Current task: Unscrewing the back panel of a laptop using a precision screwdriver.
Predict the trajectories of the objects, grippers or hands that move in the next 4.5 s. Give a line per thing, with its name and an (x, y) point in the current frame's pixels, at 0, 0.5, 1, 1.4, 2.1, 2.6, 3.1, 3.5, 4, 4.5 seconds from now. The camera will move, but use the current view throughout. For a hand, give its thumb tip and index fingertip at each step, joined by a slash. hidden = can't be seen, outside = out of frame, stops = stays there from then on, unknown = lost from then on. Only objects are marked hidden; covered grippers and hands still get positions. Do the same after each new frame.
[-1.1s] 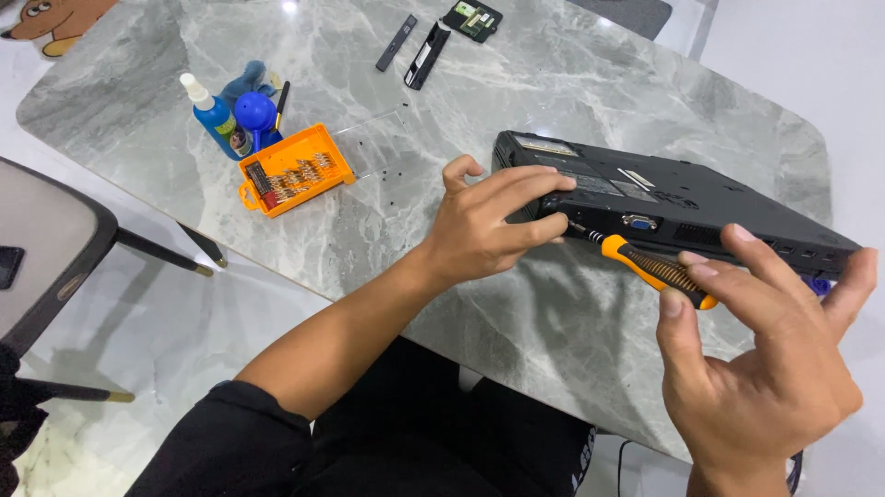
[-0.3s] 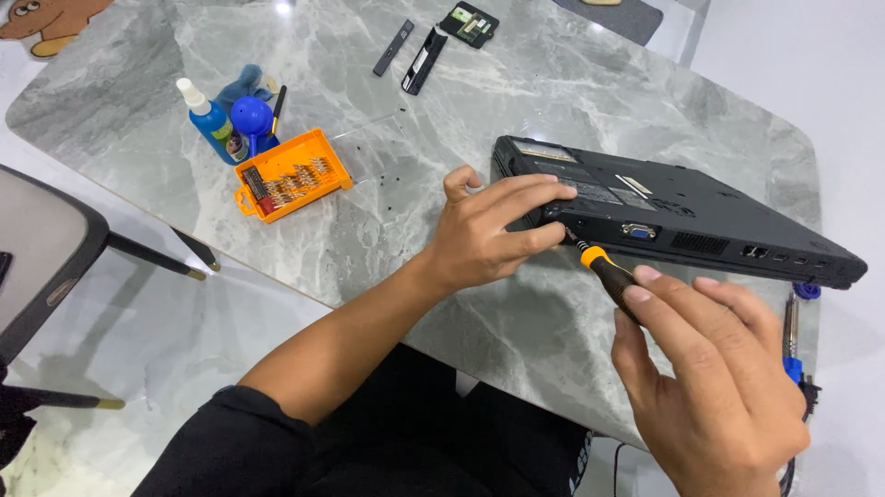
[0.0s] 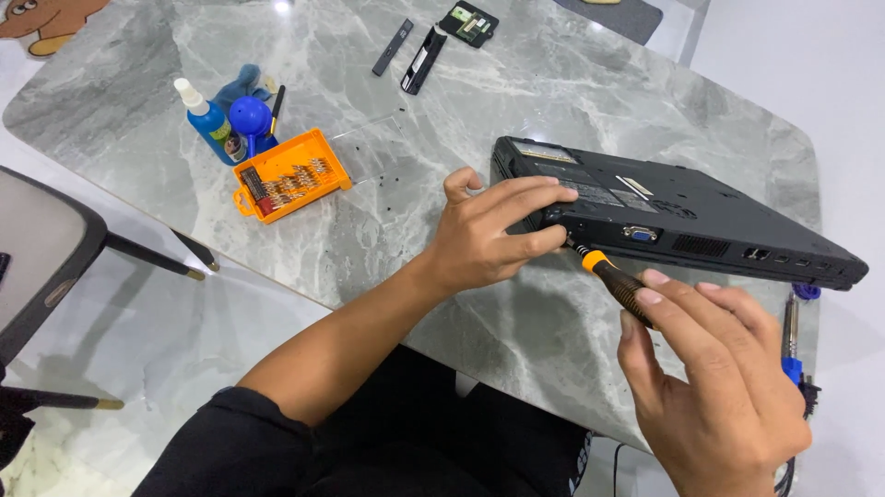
black laptop: (671, 211) (674, 211) (675, 211) (677, 213) (719, 200) (721, 199) (728, 200) (730, 200) (724, 202) (724, 205)
orange and black screwdriver: (614, 279) (626, 278) (626, 277) (632, 277) (663, 292) (661, 283) (662, 285) (660, 284) (656, 284) (664, 289)
left hand: (555, 220)/(559, 236) (564, 231)/(563, 229) (563, 231)/(552, 223) (572, 237)/(552, 237) (600, 236)/(577, 213) (600, 223)/(596, 196) (619, 229)/(606, 221) (615, 228)/(602, 229) (607, 236)/(598, 234) (602, 229)/(598, 241)
right hand: (639, 292)/(648, 300) (656, 297)/(667, 297) (660, 299)/(669, 296) (662, 298)/(676, 300) (682, 341)/(717, 347) (682, 329)/(711, 336) (680, 333)/(709, 337) (680, 330)/(708, 334) (676, 324)/(693, 341) (678, 339)/(699, 328)

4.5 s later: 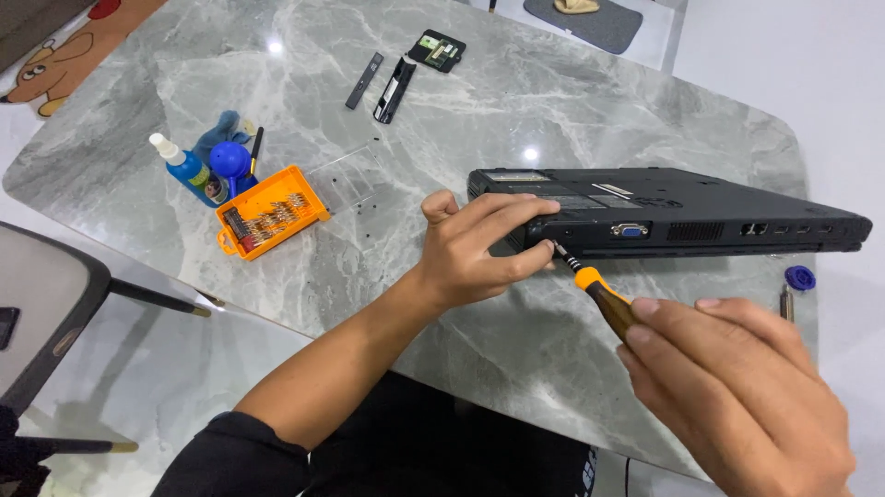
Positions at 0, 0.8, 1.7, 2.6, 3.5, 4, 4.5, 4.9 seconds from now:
black laptop: (664, 210) (654, 211) (651, 226) (637, 229) (646, 227) (652, 224) (667, 215) (666, 220)
orange and black screwdriver: (606, 298) (624, 292) (614, 328) (592, 345) (596, 329) (598, 308) (624, 323) (618, 323)
left hand: (551, 242)/(551, 254) (557, 260)/(533, 246) (564, 296)/(539, 280) (550, 304)/(533, 278) (559, 282)/(541, 268) (572, 274)/(553, 288) (581, 275)/(566, 281) (563, 270)/(561, 294)
right hand: (623, 348)/(639, 335) (638, 295)/(665, 305) (614, 366)/(621, 340) (594, 342)/(622, 380) (588, 324)/(602, 326) (587, 320)/(607, 321) (651, 384)/(667, 356) (625, 354)/(656, 356)

